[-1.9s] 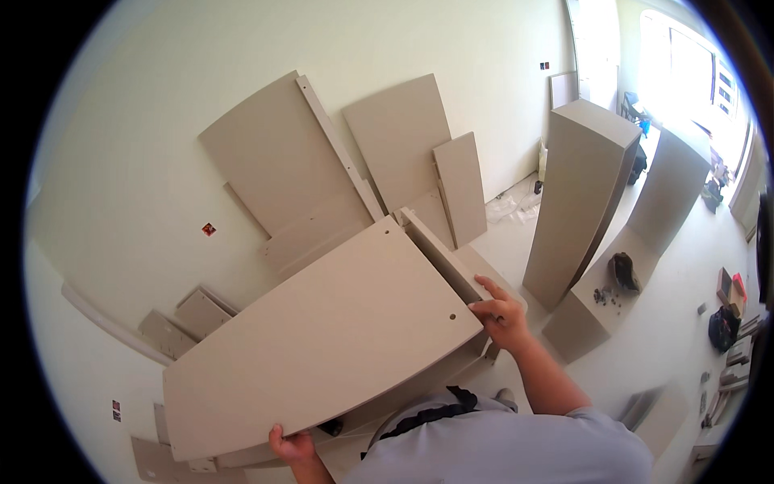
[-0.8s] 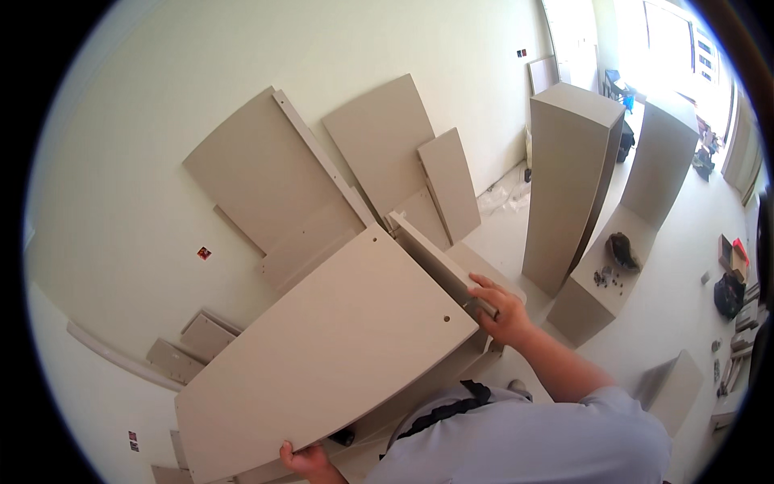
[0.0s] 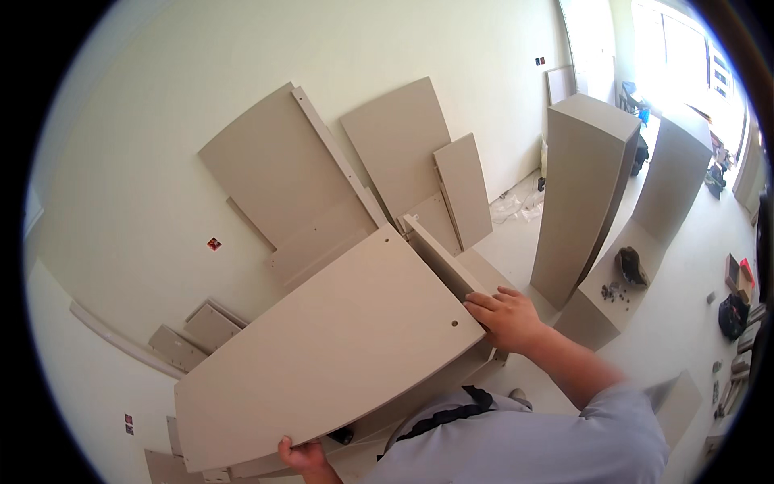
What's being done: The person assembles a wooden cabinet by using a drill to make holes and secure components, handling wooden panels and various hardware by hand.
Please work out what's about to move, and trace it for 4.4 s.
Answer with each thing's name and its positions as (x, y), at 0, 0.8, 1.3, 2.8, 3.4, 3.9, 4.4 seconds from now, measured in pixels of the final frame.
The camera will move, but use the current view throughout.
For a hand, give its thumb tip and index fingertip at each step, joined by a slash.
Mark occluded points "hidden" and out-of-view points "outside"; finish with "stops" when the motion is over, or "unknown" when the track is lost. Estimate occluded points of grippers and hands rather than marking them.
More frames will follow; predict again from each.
large beige wooden panel with cam holes: (324, 351) (323, 343) (324, 344) (314, 348) (386, 264) (731, 249) (721, 233)
left hand: (283, 440)/(279, 416) (279, 441)/(273, 417) (283, 439)/(278, 415) (312, 473)/(290, 434) (527, 463)/(538, 442) (599, 458)/(609, 444) (602, 443)/(619, 425)
right hand: (485, 327)/(472, 308) (476, 337)/(468, 295) (474, 343)/(456, 309) (535, 311)/(575, 223) (642, 241)/(644, 147) unknown

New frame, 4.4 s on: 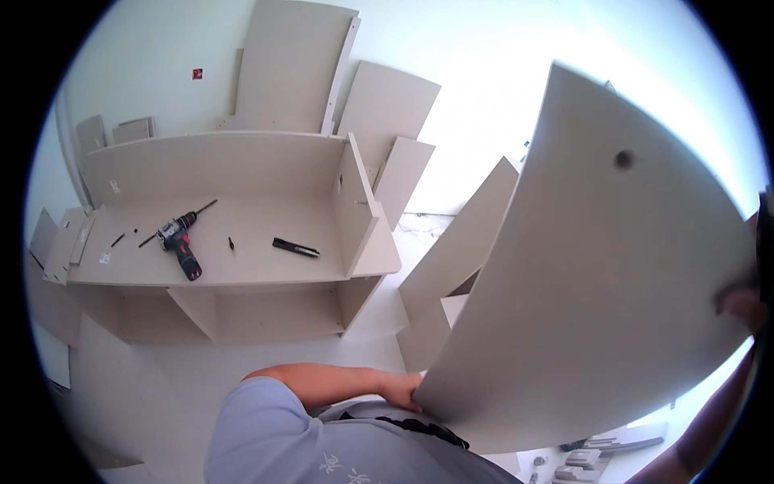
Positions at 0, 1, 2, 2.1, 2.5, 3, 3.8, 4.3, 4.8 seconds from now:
large beige wooden panel with cam holes: (587, 278) (366, 336) (341, 305) (341, 302) (342, 294) (329, 311) stops
cordless drill with twist bit: (179, 238) (179, 238) (179, 238) (179, 238) (179, 238) (179, 238) (174, 235) (161, 232) (74, 249)
left hand: (419, 411)/(440, 403) (224, 419)/(224, 417) (260, 458)/(260, 457) (259, 459)/(258, 458) (241, 443)/(239, 440) (224, 439)/(223, 435) (151, 428)/(152, 427) (91, 345)/(93, 342) (88, 231)/(91, 237)

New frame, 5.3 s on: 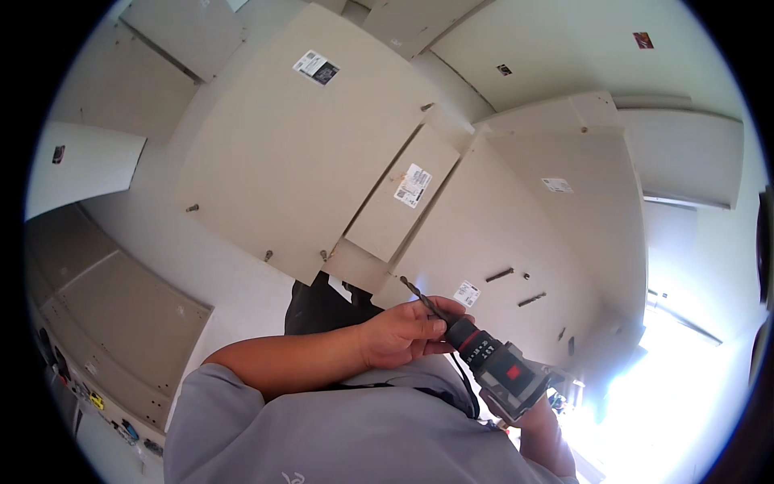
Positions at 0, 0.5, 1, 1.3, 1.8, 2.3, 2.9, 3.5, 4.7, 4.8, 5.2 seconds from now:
cordless drill with twist bit: (502, 373) (480, 369) (476, 358) (483, 358) (479, 354) (485, 349) (471, 352) (465, 352) (455, 355) stops
left hand: (444, 323)/(461, 311) (433, 322)/(452, 309) (445, 331)/(471, 309) (447, 329)/(472, 312) (446, 329)/(475, 308) (449, 326)/(476, 307) (438, 325)/(471, 308) (436, 329)/(467, 308) (424, 326)/(462, 306) stops
right hand: (480, 397)/(484, 376) (486, 405)/(493, 363) (494, 397)/(498, 353) (498, 397)/(505, 354) (490, 395)/(496, 351) (498, 392)/(500, 356) (489, 401)/(492, 350) (487, 402)/(492, 343) (487, 396)/(488, 341) stops

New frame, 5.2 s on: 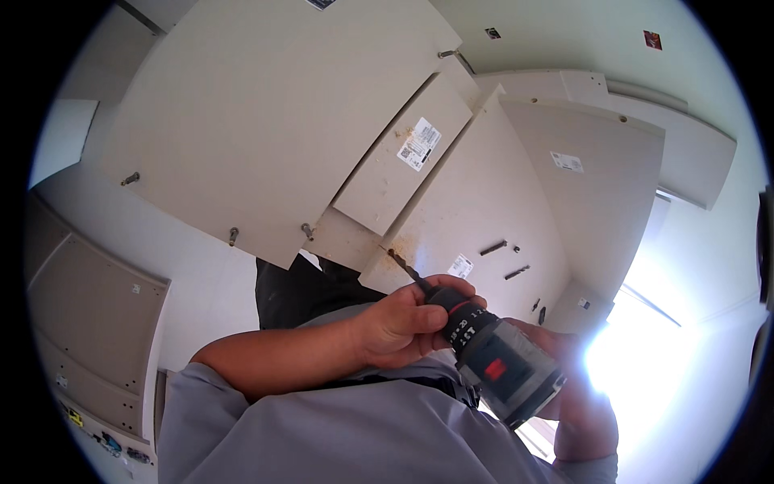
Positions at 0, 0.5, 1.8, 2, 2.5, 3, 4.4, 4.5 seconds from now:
cordless drill with twist bit: (497, 363) (494, 364) (553, 296) (547, 298) (552, 299) (554, 300) (614, 189) (616, 189)
left hand: (436, 311)/(468, 288) (433, 305)/(467, 287) (405, 366)/(417, 338) (415, 358)/(419, 332) (404, 327)/(402, 319) (373, 321)/(368, 309) (566, 156)/(584, 146) (567, 155)/(584, 146)
right hand: (499, 388)/(499, 325) (498, 384)/(498, 324) (527, 320)/(520, 304) (528, 321)/(520, 305) (526, 326)/(519, 303) (530, 326)/(520, 305) (593, 244)/(598, 201) (593, 243)/(600, 199)

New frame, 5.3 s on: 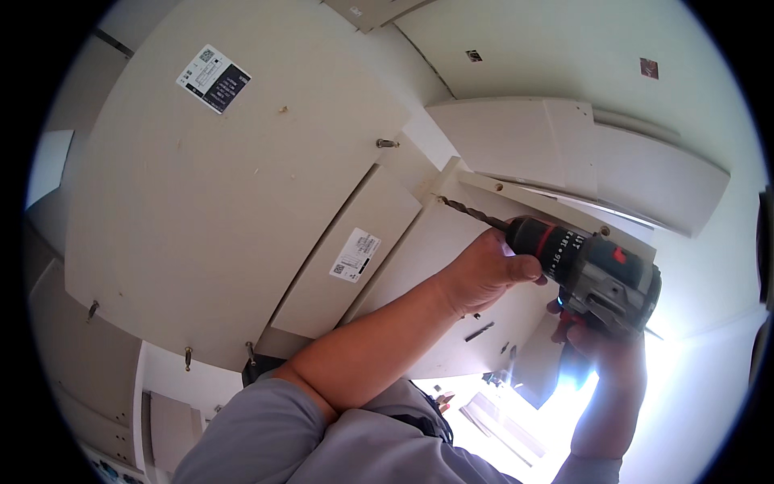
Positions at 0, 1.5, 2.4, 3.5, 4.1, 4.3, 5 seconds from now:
cordless drill with twist bit: (595, 276) (589, 290) (591, 286) (585, 287) (584, 283) (582, 285) (576, 281)
left hand: (530, 267)/(552, 229) (522, 282)/(549, 229) (521, 280)/(545, 224) (514, 273)/(541, 223) (513, 272)/(542, 224) (515, 275)/(544, 226) (513, 270)/(536, 224)
right hand: (570, 333)/(576, 282) (571, 316)/(575, 295) (578, 336)/(585, 287) (582, 325)/(585, 275) (589, 321)/(587, 273) (569, 368)/(583, 278) (557, 361)/(578, 274)

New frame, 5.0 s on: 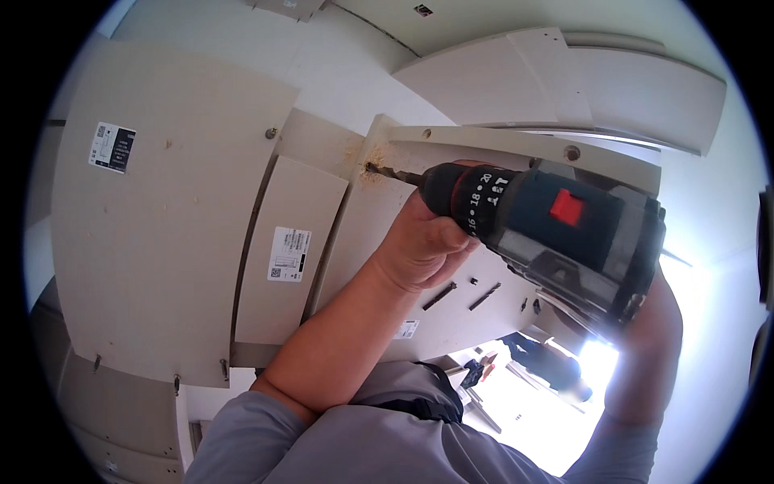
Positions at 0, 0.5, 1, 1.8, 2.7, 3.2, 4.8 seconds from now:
cordless drill with twist bit: (559, 232) (550, 227) (591, 314) (554, 275) (579, 229) (571, 229) (547, 269)
left hand: (453, 238)/(494, 168) (451, 238)/(487, 164) (515, 294)/(527, 275) (513, 235)/(515, 237) (505, 213)/(510, 220) (501, 215)/(503, 210) (500, 222)/(502, 220)
right hand: (554, 337)/(564, 221) (552, 320)/(560, 215) (581, 343)/(584, 281) (558, 293)/(565, 243) (561, 306)/(555, 261) (555, 302)/(545, 267) (559, 281)/(536, 245)

